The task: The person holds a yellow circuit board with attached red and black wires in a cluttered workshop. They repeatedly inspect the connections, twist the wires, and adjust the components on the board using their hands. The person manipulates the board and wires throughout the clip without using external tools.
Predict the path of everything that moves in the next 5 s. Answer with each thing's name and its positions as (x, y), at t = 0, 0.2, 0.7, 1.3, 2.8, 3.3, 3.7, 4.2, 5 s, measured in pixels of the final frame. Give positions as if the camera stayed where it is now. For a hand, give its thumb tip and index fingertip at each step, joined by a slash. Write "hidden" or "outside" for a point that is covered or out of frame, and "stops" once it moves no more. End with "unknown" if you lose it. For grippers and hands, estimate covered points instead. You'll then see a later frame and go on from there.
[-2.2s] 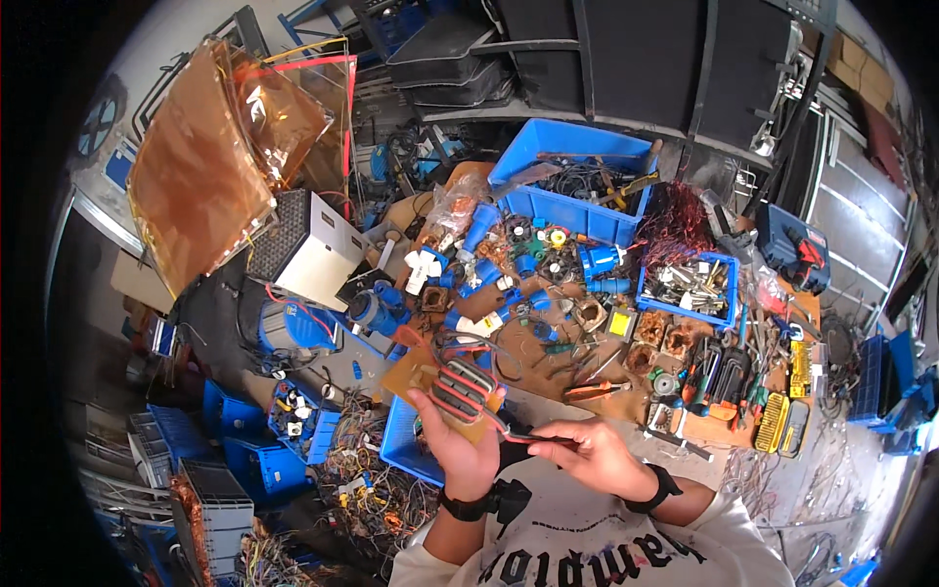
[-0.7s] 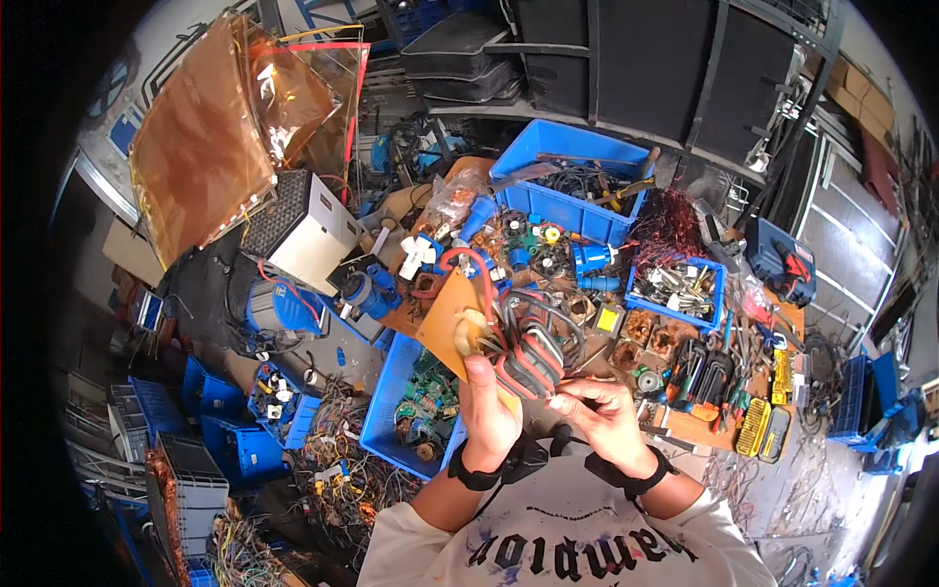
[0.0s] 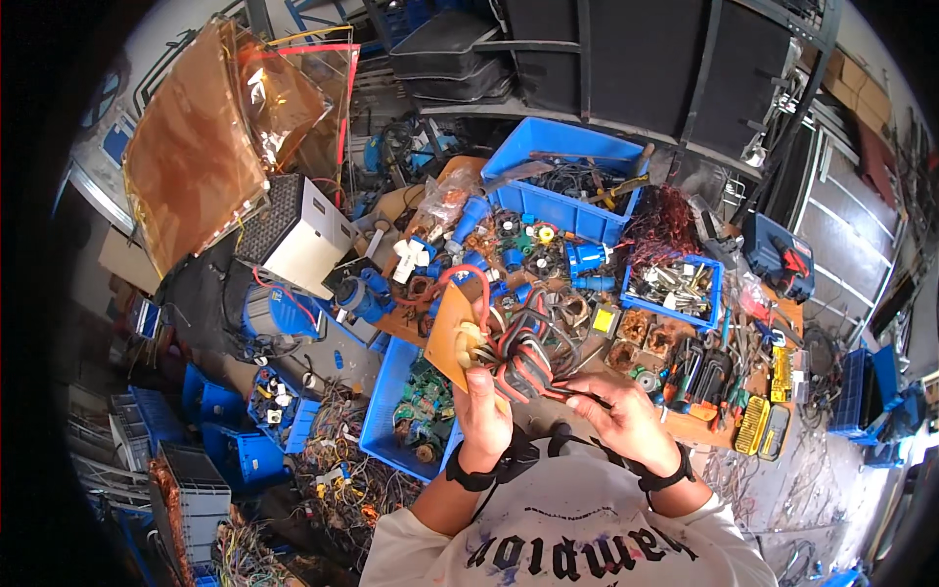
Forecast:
yellow circuit board with red and black wire coil: (493, 349) (494, 350) (488, 340) (492, 346) (451, 345) (418, 302) (419, 288) (422, 291) (414, 296)
left hand: (464, 372)/(469, 313) (463, 370)/(468, 311) (439, 350)/(492, 304) (450, 357)/(497, 312) (417, 357)/(451, 317) (381, 307)/(419, 274) (381, 284)/(424, 264) (392, 289)/(432, 273) (382, 290)/(427, 278)
right hand: (571, 401)/(570, 386) (574, 395)/(572, 385) (569, 399)/(561, 393) (569, 394)/(559, 389) (502, 387)/(498, 383) (462, 361)/(461, 344) (456, 353)/(454, 346) (440, 346)/(442, 343) (428, 339)/(429, 337)

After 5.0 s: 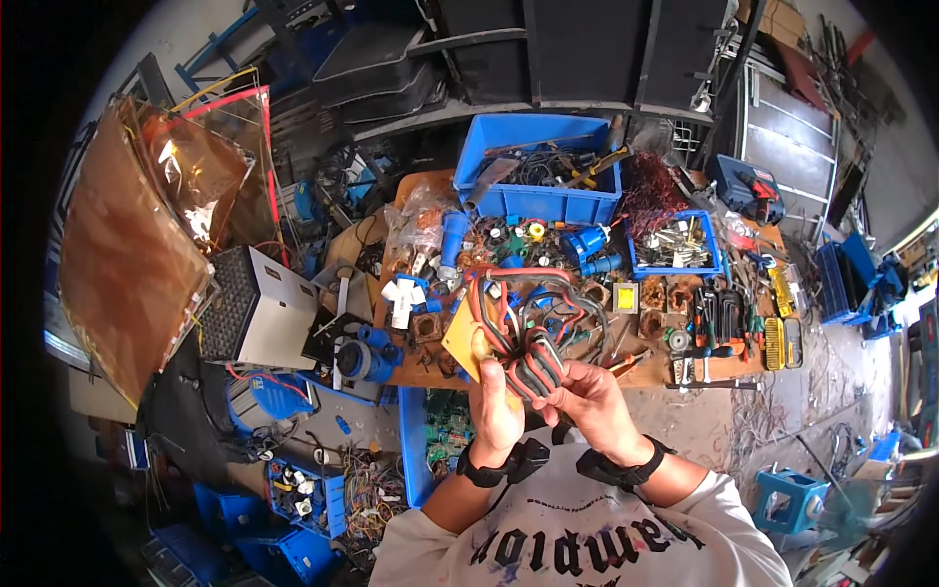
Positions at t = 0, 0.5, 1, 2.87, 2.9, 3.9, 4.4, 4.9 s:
yellow circuit board with red and black wire coil: (506, 352) (493, 358) (512, 389) (414, 353) (414, 353) (360, 340) (409, 346) (451, 360)
left hand: (476, 361)/(504, 325) (484, 383)/(478, 326) (520, 413)/(490, 343) (357, 362)/(409, 306) (356, 359)/(408, 306) (301, 361)/(339, 301) (339, 357)/(388, 298) (400, 388)/(432, 301)
right hand: (545, 393)/(540, 390) (597, 370)/(595, 359) (558, 370)/(562, 346) (574, 355)/(567, 353) (575, 352)/(568, 350) (567, 413)/(541, 406) (554, 413)/(553, 367) (548, 429)/(548, 394)

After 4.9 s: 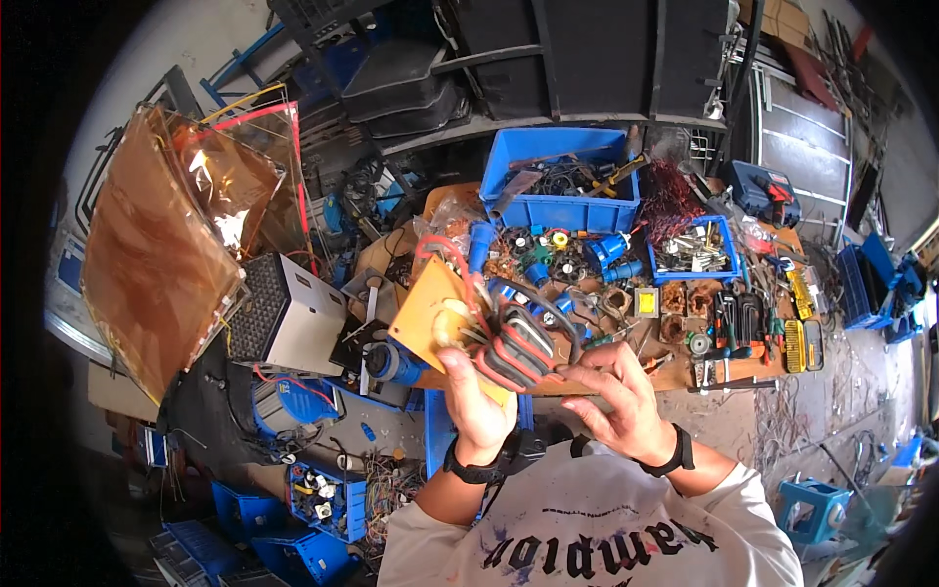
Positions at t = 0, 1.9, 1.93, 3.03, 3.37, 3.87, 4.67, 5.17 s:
yellow circuit board with red and black wire coil: (477, 336) (539, 359) (539, 359) (537, 363) (532, 364) (520, 358) (526, 362) (528, 363)
left hand: (430, 354)/(461, 285) (532, 395)/(512, 313) (529, 395)/(512, 314) (520, 404)/(526, 328) (516, 402)/(523, 317) (497, 391)/(509, 316) (503, 401)/(512, 316) (502, 403)/(532, 327)
right hand: (567, 408)/(567, 371) (574, 396)/(570, 389) (573, 396)/(569, 390) (577, 398)/(563, 388) (573, 402)/(562, 388) (573, 413)/(572, 402) (576, 405)/(573, 391) (581, 397)/(577, 395)

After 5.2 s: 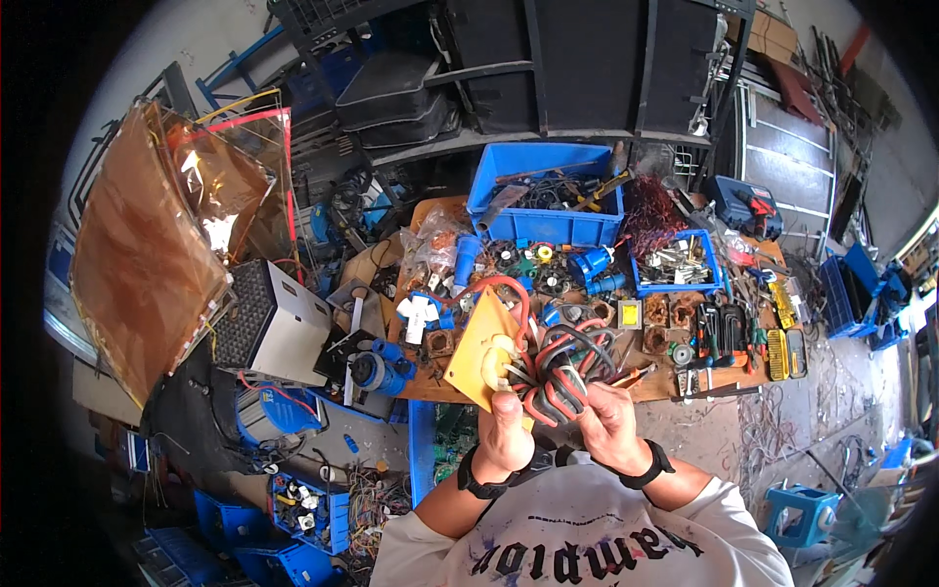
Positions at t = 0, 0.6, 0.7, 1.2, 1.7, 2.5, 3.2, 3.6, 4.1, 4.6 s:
yellow circuit board with red and black wire coil: (518, 365) (522, 370) (516, 368) (517, 366) (519, 367) (516, 371) (511, 371) (493, 364) (553, 380) (581, 359)
left hand: (495, 399)/(521, 331) (507, 410)/(507, 328) (501, 407)/(499, 327) (502, 403)/(520, 333) (507, 406)/(516, 336) (506, 411)/(519, 344) (491, 404)/(512, 334) (477, 392)/(480, 328) (559, 404)/(539, 326) (584, 379)/(557, 314)
right hand: (569, 400)/(565, 398) (559, 407)/(553, 392) (556, 411)/(552, 395) (555, 412)/(551, 405) (553, 406)/(549, 386) (559, 405)/(548, 383) (556, 401)/(552, 393) (606, 381)/(602, 370) (597, 381)/(595, 364) (662, 326)/(654, 323)

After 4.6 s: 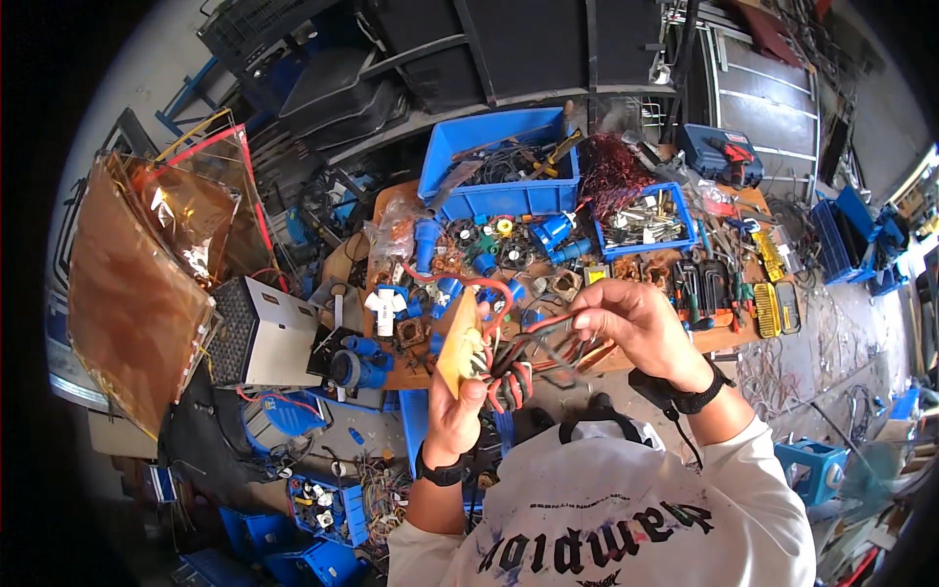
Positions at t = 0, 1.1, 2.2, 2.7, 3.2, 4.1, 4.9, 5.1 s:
yellow circuit board with red and black wire coil: (486, 361) (646, 313) (646, 309) (612, 320) (508, 325) (525, 328) (523, 334) (524, 337)
left hand: (474, 388)/(465, 312) (668, 341)/(609, 267) (656, 337)/(601, 273) (610, 338)/(555, 276) (457, 337)/(491, 277) (486, 341)/(492, 292) (486, 342)/(494, 301) (507, 336)/(512, 300)
right hand: (581, 315)/(575, 310) (691, 290)/(684, 279) (714, 322)/(704, 281) (759, 191)/(747, 202) (708, 225)/(701, 237) (674, 233)/(642, 247) (602, 325)/(580, 280) (605, 296)/(582, 259)

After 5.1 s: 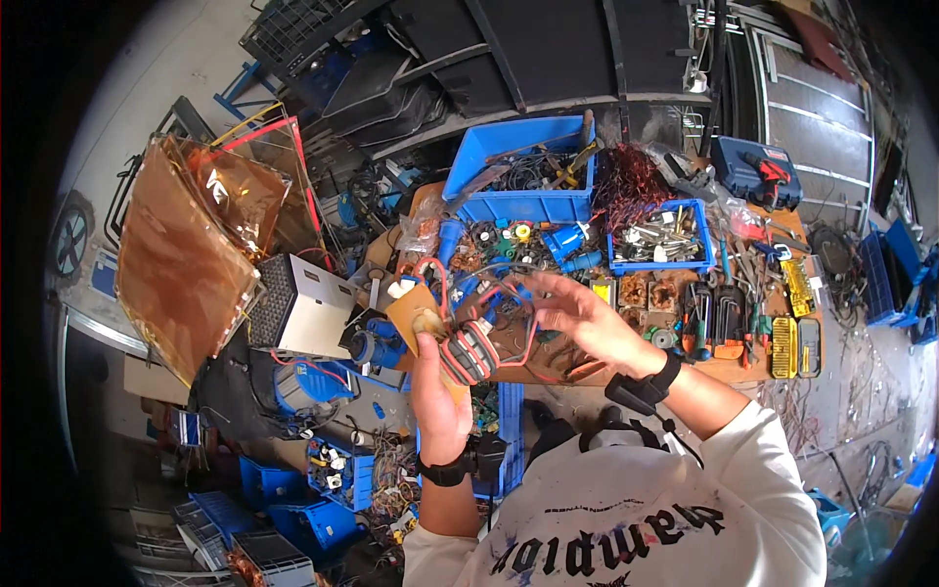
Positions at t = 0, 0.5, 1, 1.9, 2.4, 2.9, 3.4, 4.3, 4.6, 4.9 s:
yellow circuit board with red and black wire coil: (448, 342) (470, 352) (494, 364) (502, 372) (495, 361) (460, 341) (464, 329) (462, 319) (470, 326) (485, 332)
left hand: (417, 339)/(440, 309) (441, 340)/(474, 314) (461, 344)/(521, 315) (472, 357)/(521, 331) (458, 343)/(508, 317) (421, 335)/(456, 299) (421, 329)/(451, 290) (418, 323)/(452, 274) (424, 331)/(467, 281) (440, 340)/(484, 285)
right hand: (541, 316)/(532, 277) (560, 277)/(547, 276) (563, 273)/(551, 274) (537, 332)/(520, 330) (554, 333)/(529, 318) (565, 352)/(568, 335) (567, 363)/(565, 347) (551, 362)/(547, 351) (542, 365)/(540, 354) (546, 361)/(539, 360)

